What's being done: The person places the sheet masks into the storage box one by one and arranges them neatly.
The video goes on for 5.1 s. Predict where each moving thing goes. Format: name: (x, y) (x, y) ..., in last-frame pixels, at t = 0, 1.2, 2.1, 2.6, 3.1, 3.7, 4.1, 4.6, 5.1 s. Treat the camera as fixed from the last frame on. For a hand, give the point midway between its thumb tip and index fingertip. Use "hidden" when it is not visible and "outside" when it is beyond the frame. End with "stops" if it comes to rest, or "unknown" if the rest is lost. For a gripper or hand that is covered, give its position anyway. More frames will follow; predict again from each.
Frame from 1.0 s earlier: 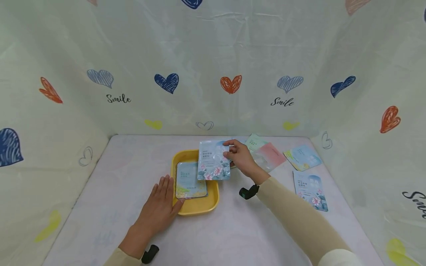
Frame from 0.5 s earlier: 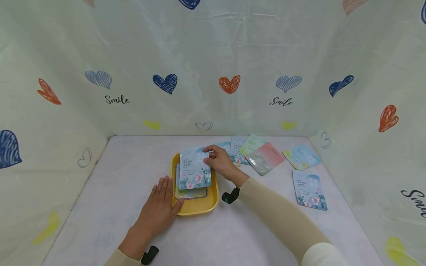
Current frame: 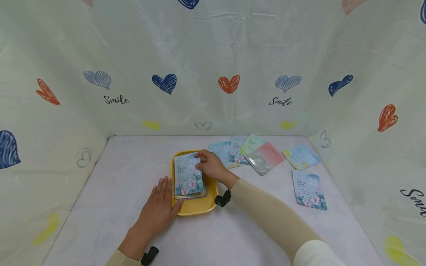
pink and silver sheet mask: (265, 158) (265, 158) (265, 158) (268, 155) (257, 160) (251, 176) stops
right hand: (192, 162) (199, 161) (237, 153) (246, 164) (240, 178) (241, 194) (251, 171) stops

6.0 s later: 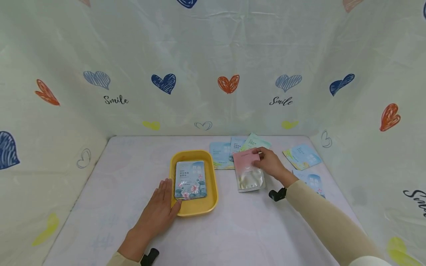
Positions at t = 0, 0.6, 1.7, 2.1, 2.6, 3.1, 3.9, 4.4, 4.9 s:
pink and silver sheet mask: (249, 171) (243, 176) (234, 161) (211, 161) (190, 174) (187, 176) (189, 179) stops
right hand: (251, 158) (247, 167) (241, 151) (217, 152) (195, 161) (190, 164) (199, 162) (224, 150) (243, 154)

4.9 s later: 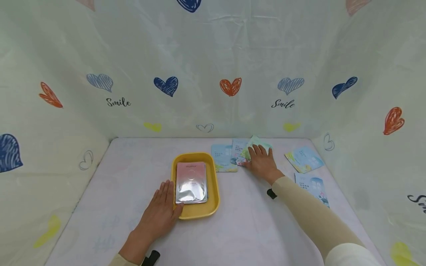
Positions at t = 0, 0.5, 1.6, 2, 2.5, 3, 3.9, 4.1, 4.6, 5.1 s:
green sheet mask: (257, 147) (257, 153) (249, 175) (249, 176) (249, 176) (249, 178) (249, 174) stops
right hand: (245, 156) (246, 167) (244, 187) (251, 169) (251, 170) (250, 170) (252, 163) (252, 164) (253, 168) (254, 163)

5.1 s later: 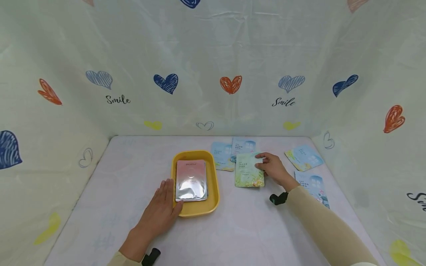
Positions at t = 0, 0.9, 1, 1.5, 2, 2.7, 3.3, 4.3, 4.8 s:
green sheet mask: (250, 170) (246, 157) (243, 156) (221, 155) (194, 171) (191, 176) (192, 179) stops
blue floral sheet mask: (244, 146) (244, 146) (244, 146) (244, 146) (244, 146) (244, 146) (244, 146) (243, 150) (249, 162)
right hand: (254, 162) (250, 149) (249, 147) (226, 146) (194, 160) (193, 166) (202, 160) (241, 164) (247, 179)

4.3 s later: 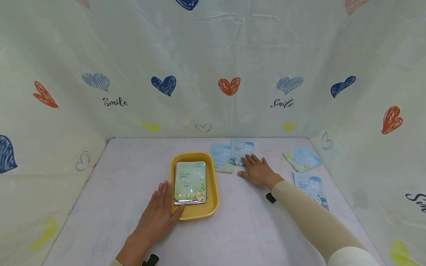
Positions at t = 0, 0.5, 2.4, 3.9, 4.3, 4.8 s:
blue floral sheet mask: (242, 152) (248, 165) (250, 175) (250, 170) (247, 165) (225, 160)
right hand: (239, 166) (246, 181) (251, 165) (256, 162) (253, 157) (232, 152)

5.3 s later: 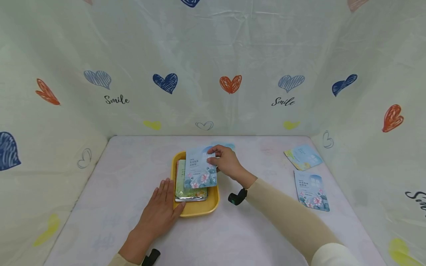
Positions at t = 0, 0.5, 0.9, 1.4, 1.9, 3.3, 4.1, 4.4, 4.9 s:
blue floral sheet mask: (200, 168) (189, 175) (190, 176) stops
light blue and yellow sheet mask: (225, 146) (225, 146) (225, 146) (225, 146) (225, 146) (244, 163) (249, 168) stops
right hand: (205, 158) (192, 164) (192, 165) (198, 163) (207, 155) (241, 175) (248, 161) (249, 163) (251, 158)

